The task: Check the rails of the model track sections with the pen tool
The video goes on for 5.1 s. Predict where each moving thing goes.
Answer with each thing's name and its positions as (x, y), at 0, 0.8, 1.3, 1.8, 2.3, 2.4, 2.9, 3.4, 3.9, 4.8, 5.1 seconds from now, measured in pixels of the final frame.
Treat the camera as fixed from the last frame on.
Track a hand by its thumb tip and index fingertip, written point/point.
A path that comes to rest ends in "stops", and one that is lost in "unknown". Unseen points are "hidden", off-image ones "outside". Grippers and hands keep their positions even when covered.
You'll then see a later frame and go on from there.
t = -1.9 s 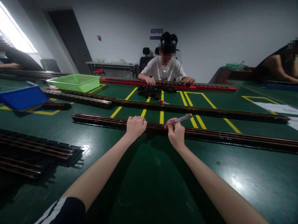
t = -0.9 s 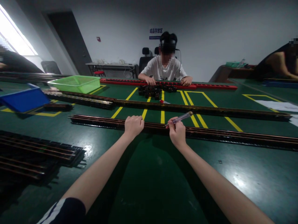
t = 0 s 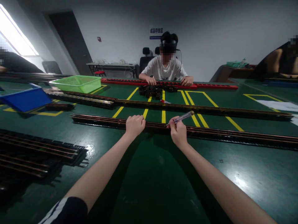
translucent pen tool: (182, 118) (182, 118) (182, 118) (181, 118) (182, 118) (183, 118) (187, 120) (189, 122) (193, 122) stops
left hand: (144, 119)/(143, 122) (143, 119)/(143, 122) (143, 119)/(143, 123) (143, 119)/(143, 122) (144, 118)/(144, 121) (144, 117)/(144, 120) (150, 120)/(149, 123) (153, 121)/(152, 123) (164, 121)/(160, 125) stops
right hand: (170, 119)/(169, 124) (170, 119)/(169, 124) (170, 119)/(169, 124) (170, 120)/(169, 124) (170, 119)/(169, 124) (171, 120)/(169, 124) (175, 120)/(173, 125) (177, 123)/(176, 127) (180, 122)/(179, 125) (180, 123)/(180, 128) (181, 123)/(181, 128)

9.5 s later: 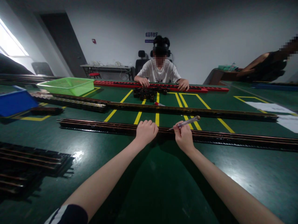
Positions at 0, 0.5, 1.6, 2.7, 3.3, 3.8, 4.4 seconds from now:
left hand: (157, 125)/(154, 129) (156, 124)/(153, 130) (149, 122)/(147, 130) (154, 125)/(153, 128) (159, 127)/(157, 129) stops

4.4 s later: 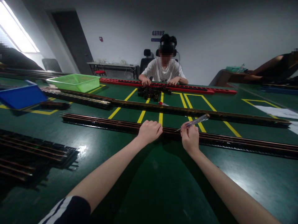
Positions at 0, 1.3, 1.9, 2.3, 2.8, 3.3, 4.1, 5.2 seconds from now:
long black model track section: (186, 136) (185, 136) (169, 132) (163, 130) (163, 131) (164, 131) (162, 131) (161, 131)
translucent pen tool: (195, 122) (188, 121) (170, 118) (161, 116) (166, 118) (173, 120) stops
left hand: (163, 127)/(160, 128) (157, 123)/(153, 129) (140, 120)/(140, 126) (133, 118)/(134, 124) (143, 122)/(143, 124) (146, 122)/(145, 126) stops
right hand: (183, 124)/(181, 129) (177, 124)/(176, 128) (161, 121)/(160, 125) (152, 120)/(151, 123) (156, 121)/(156, 123) (162, 121)/(162, 124) (162, 123)/(162, 126) (163, 124)/(162, 128)

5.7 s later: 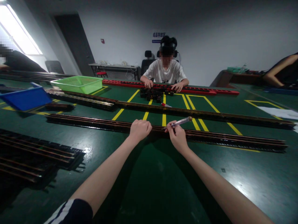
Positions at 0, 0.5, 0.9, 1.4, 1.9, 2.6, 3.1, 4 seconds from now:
translucent pen tool: (179, 123) (181, 123) (183, 123) (184, 123) (187, 121) stops
right hand: (168, 125)/(167, 129) (170, 124)/(168, 127) (172, 124)/(170, 129) (174, 123)/(172, 129) (178, 123)/(174, 128) (180, 122)/(176, 126) stops

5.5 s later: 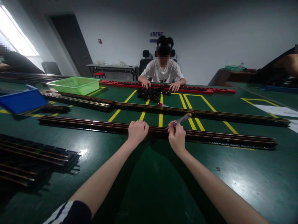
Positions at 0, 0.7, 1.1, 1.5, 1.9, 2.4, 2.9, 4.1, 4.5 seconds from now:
left hand: (146, 123)/(147, 128) (150, 125)/(149, 128) (153, 126)/(152, 128) (150, 124)/(149, 128) (145, 122)/(144, 127) stops

